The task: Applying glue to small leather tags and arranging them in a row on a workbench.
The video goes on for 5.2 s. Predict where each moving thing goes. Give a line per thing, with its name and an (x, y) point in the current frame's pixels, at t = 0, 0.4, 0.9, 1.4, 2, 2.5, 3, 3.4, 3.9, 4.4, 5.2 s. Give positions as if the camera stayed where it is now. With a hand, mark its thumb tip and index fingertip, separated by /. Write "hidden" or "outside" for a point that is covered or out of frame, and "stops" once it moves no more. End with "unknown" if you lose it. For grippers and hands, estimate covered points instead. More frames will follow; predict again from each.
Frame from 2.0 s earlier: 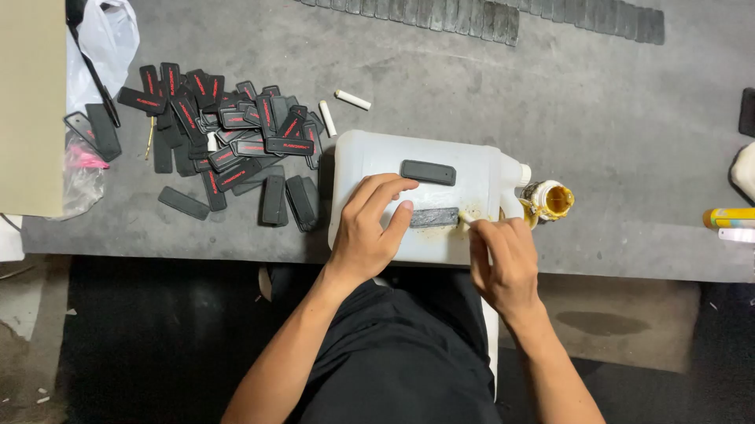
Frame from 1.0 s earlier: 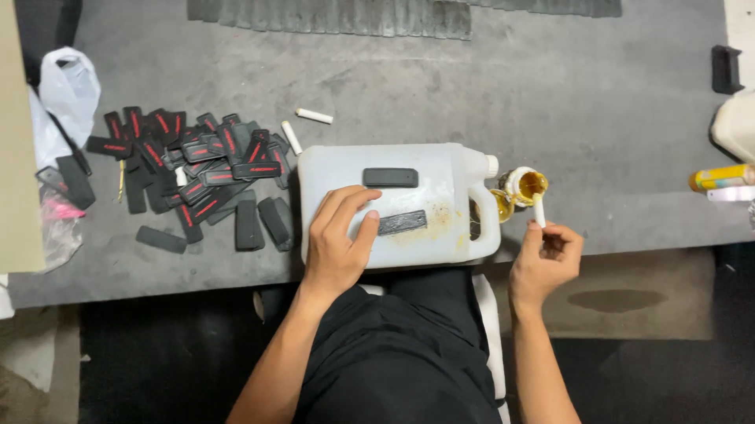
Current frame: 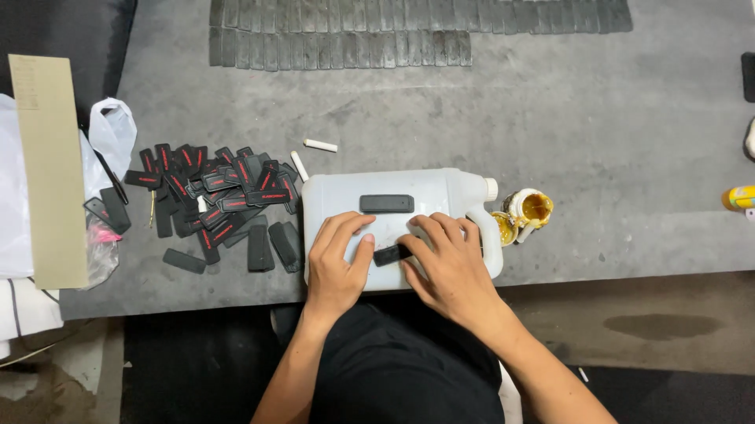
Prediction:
white glue applicator stick: (525, 233) (525, 233) (525, 233) (525, 233) (525, 233) (525, 233) (525, 233) (535, 231) (555, 224) (558, 221) (550, 233)
black leather tag: (395, 253) (402, 263) (496, 77) (485, 59) (487, 50) (478, 50) stops
black leather tag: (387, 203) (387, 203) (387, 203) (387, 203) (387, 203) (387, 203) (382, 193) (414, 238) stops
left hand: (367, 232)/(372, 218) (367, 235)/(373, 220) (365, 225)/(369, 214) (349, 253)/(348, 258) (357, 244)/(359, 232) (357, 220)/(359, 196) (372, 205)/(366, 185) (409, 258)/(397, 227) (395, 248)/(391, 231) stops
right hand: (407, 258)/(402, 239) (419, 262)/(416, 261) (508, 85)/(504, 82) (491, 61)/(482, 62) (504, 46)/(495, 53) (569, 202)/(564, 195) (512, 241)/(525, 236) (535, 248)/(540, 246) (558, 228)/(563, 220) (554, 222)/(558, 216) (576, 230)/(560, 234)

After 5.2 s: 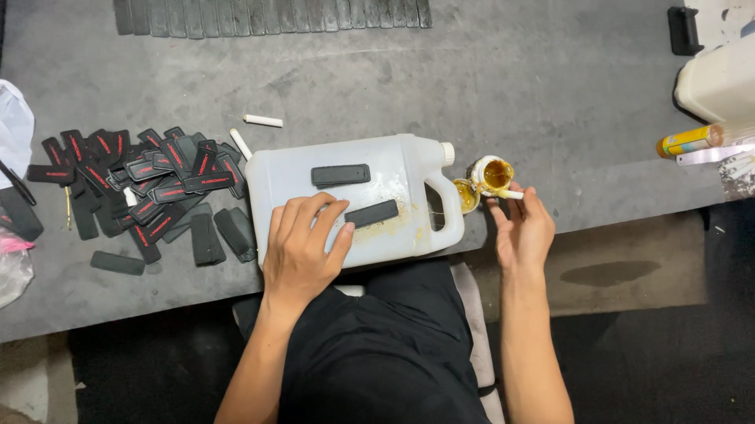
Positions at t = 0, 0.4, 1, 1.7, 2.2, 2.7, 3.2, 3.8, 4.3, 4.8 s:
white glue applicator stick: (507, 193) (539, 172) (409, 216) (354, 220) (354, 222) (352, 234) (391, 219) (381, 211) (393, 209) (359, 227)
left hand: (350, 221)/(346, 205) (347, 221)/(343, 203) (335, 224)/(334, 202) (317, 219)/(323, 195) (307, 217)/(321, 196) stops
right hand: (531, 189)/(517, 194) (554, 171)/(554, 170) (416, 215)/(417, 208) (363, 217)/(361, 212) (365, 216)/(362, 213) (362, 233)/(358, 230) (402, 217)/(401, 213) (392, 211)/(389, 208) (404, 207)/(401, 205) (369, 227)/(366, 226)

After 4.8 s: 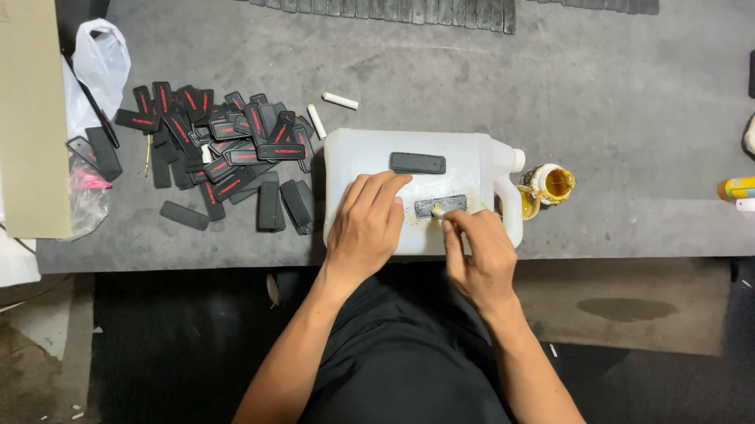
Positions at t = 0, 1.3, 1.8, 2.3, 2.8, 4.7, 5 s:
white glue applicator stick: (444, 216) (482, 211) (559, 206) (546, 212) stops
black leather tag: (440, 206) (440, 206) (440, 206) (440, 206) (440, 208) (527, 25) (526, 24)
left hand: (395, 195)/(410, 176) (395, 195)/(409, 176) (403, 198)/(412, 179) (412, 204)/(418, 183) (413, 206)/(417, 184) (353, 220)/(366, 225) (349, 224)/(368, 217)
right hand: (447, 217)/(443, 216) (492, 215)/(491, 213) (556, 217)/(566, 217) (551, 222)/(558, 223) (462, 215)/(462, 196) (530, 31)/(530, 36) (527, 30)/(523, 27)

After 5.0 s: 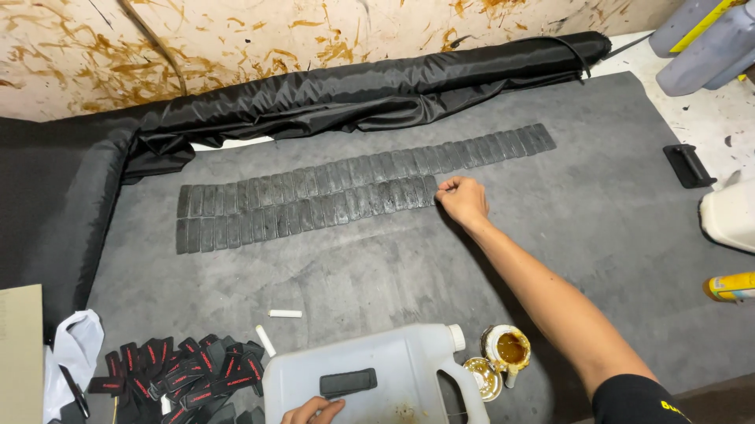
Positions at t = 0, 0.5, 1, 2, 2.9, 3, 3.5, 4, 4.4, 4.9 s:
left hand: (327, 416)/(346, 403) (331, 412)/(344, 400) (337, 415)/(345, 400) (339, 417)/(346, 402) outside outside outside outside outside outside
right hand: (442, 195)/(439, 193) (444, 194)/(438, 190) (446, 189)/(440, 190) (436, 188)/(440, 190) outside outside outside outside outside outside

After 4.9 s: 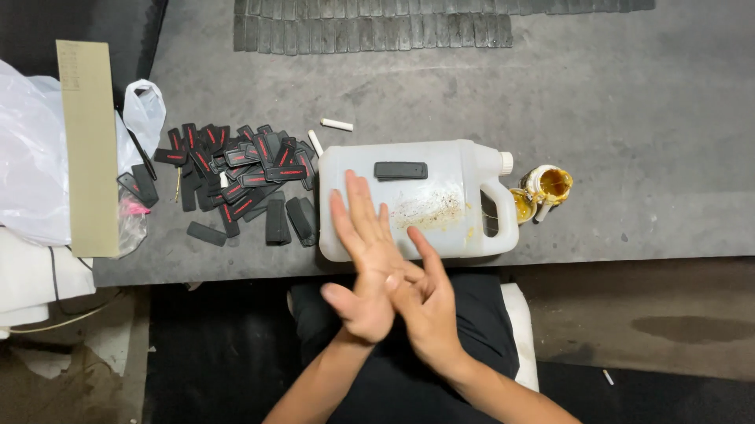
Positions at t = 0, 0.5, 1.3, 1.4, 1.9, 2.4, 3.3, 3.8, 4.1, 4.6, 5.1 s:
white glue applicator stick: (541, 212) (541, 212) (541, 212) (541, 212) (562, 209) (574, 188) (611, 185) (561, 180) (572, 177) (569, 207) (529, 213)
black leather tag: (401, 170) (401, 170) (402, 168) (420, 191) (427, 205) (431, 211) (427, 213) (430, 213) (428, 212) stops
left hand: (322, 299)/(333, 192) (341, 252)/(352, 205) (394, 181)/(390, 159) (412, 210)/(407, 182) (414, 221)/(415, 213) (416, 224)/(417, 218) (406, 223)/(407, 214) (407, 222)/(409, 213) (406, 223)/(408, 213) (407, 224)/(408, 210) (402, 221)/(400, 204)
right hand: (391, 280)/(413, 231) (501, 236)/(493, 255) (538, 228)/(560, 215) (531, 224)/(559, 209) (570, 226)/(562, 215) (571, 192)/(575, 181) (633, 182)/(640, 181) (561, 179)/(566, 173) (582, 174)/(585, 172) (583, 203)/(581, 201) (540, 212)/(542, 207)

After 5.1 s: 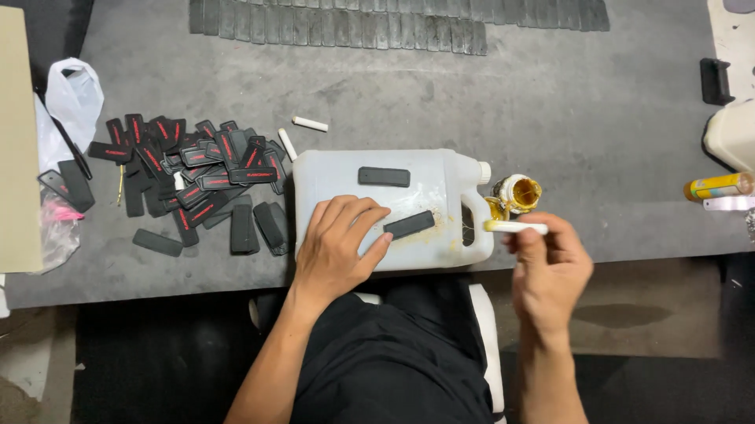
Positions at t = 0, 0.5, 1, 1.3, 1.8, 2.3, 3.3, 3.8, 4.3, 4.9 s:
white glue applicator stick: (516, 227) (418, 226) (388, 225) (387, 229) (415, 230) (437, 220) (435, 211) (422, 232) (428, 219) (431, 224)
left hand: (390, 232)/(388, 214) (369, 217)/(376, 204) (359, 211)/(372, 199) stops
right hand: (524, 226)/(525, 220) (417, 227)/(418, 221) (393, 230)/(389, 228) (392, 234)/(387, 230) (421, 234)/(418, 231) (444, 219)/(441, 216) (442, 212)/(437, 210) (427, 237)/(424, 235) (438, 221)/(435, 220) (439, 224)/(438, 222)

